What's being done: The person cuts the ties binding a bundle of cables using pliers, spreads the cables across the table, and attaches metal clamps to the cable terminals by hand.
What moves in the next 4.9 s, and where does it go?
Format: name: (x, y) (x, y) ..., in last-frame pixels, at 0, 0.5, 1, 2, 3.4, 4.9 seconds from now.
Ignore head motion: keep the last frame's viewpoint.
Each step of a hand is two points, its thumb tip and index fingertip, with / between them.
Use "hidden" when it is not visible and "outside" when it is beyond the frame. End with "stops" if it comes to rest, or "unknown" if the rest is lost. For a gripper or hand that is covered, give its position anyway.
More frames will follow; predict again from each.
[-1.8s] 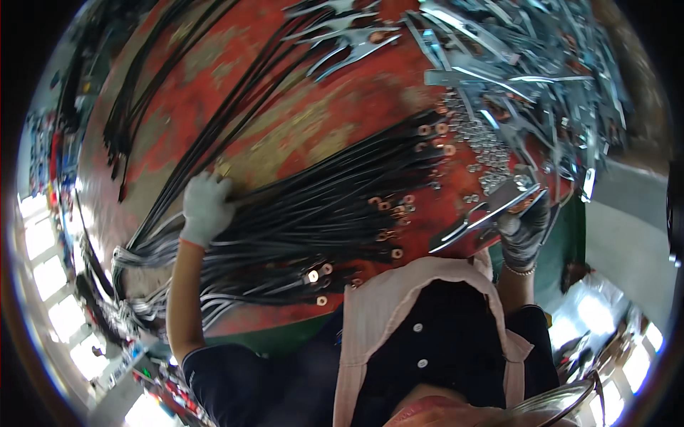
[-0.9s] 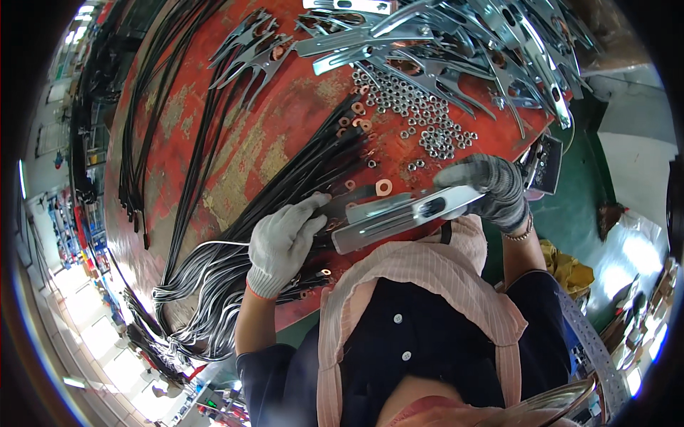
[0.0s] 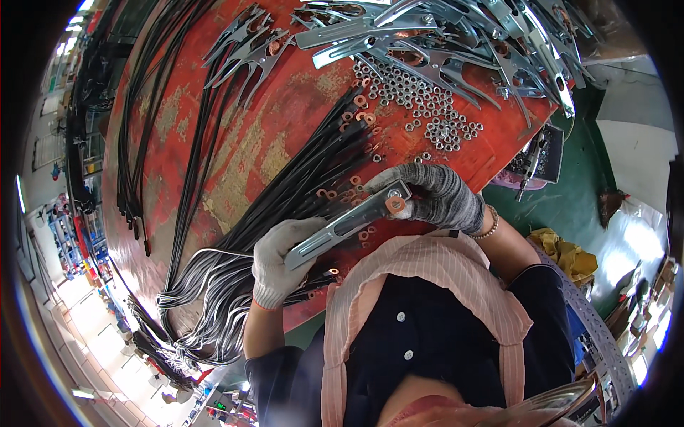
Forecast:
silver metal spring clamp: (347, 223) (351, 225) (388, 193) (390, 180) (398, 184) (403, 190)
black cable with copper ring terminal: (262, 262) (265, 261) (308, 240) (294, 254) stops
left hand: (325, 250)/(322, 230) (331, 253)/(330, 227) (375, 221)/(398, 197) (378, 202)/(401, 179) (388, 209)/(407, 183) (384, 209)/(411, 184)
right hand: (391, 220)/(373, 186) (405, 174)/(379, 187) (444, 170)/(436, 156) (416, 175)/(415, 158) (411, 178)/(407, 162) (430, 188)/(425, 170)

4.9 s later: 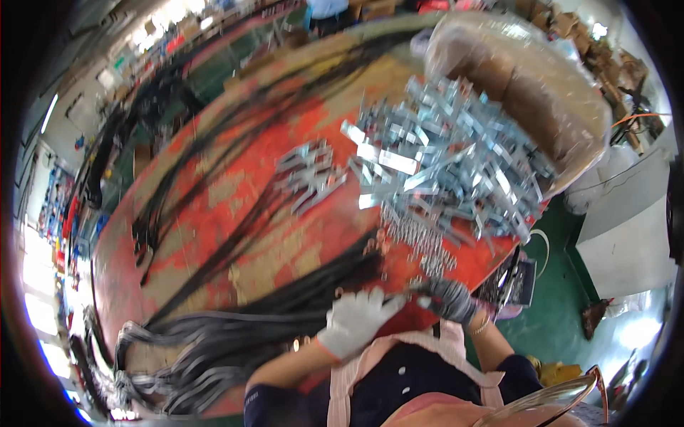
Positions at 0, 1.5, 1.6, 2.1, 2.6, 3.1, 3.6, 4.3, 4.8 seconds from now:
silver metal spring clamp: (398, 299) (327, 193) stops
black cable with copper ring terminal: (315, 320) (235, 269) stops
silver metal spring clamp: (385, 195) (408, 222) (435, 214) (397, 235) (398, 232) (397, 235) (396, 235) (478, 231) (453, 282)
black cable with copper ring terminal: hidden hidden hidden (224, 314) (219, 308) (219, 307) (218, 300) (302, 286) (307, 296)
left hand: (382, 310)/(404, 295) (286, 280)/(279, 268) (249, 296)/(245, 294) (224, 315)/(229, 309) (221, 310)/(220, 305) (220, 310)/(216, 303) (223, 305)/(216, 297) (360, 264)/(354, 256) (364, 292)/(362, 280)
right hand: (417, 303)/(415, 291) (427, 228)/(422, 209) (439, 235)/(439, 216) (418, 260)/(418, 241) (413, 261)/(414, 234) (411, 264)/(412, 237) (408, 265)/(411, 234) (461, 269)/(472, 244) (477, 285)/(483, 262)

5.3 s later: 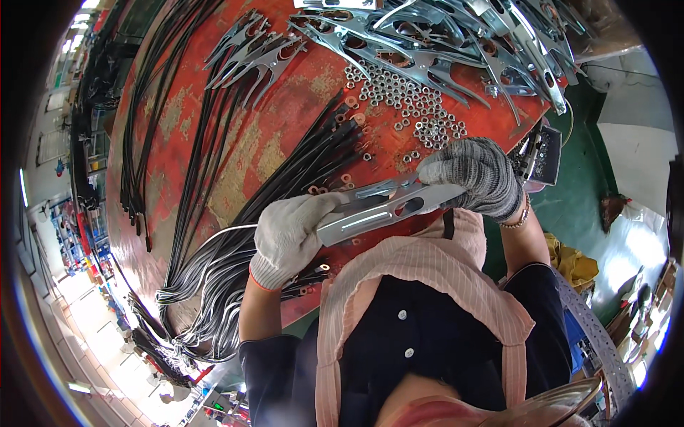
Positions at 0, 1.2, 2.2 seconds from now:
silver metal spring clamp: (390, 207) (431, 152) (355, 226)
left hand: (331, 221)/(338, 201) (336, 197)/(327, 181) (339, 236)/(342, 212)
right hand: (433, 202)/(419, 175) (493, 166)/(459, 123) (399, 222)/(381, 197)

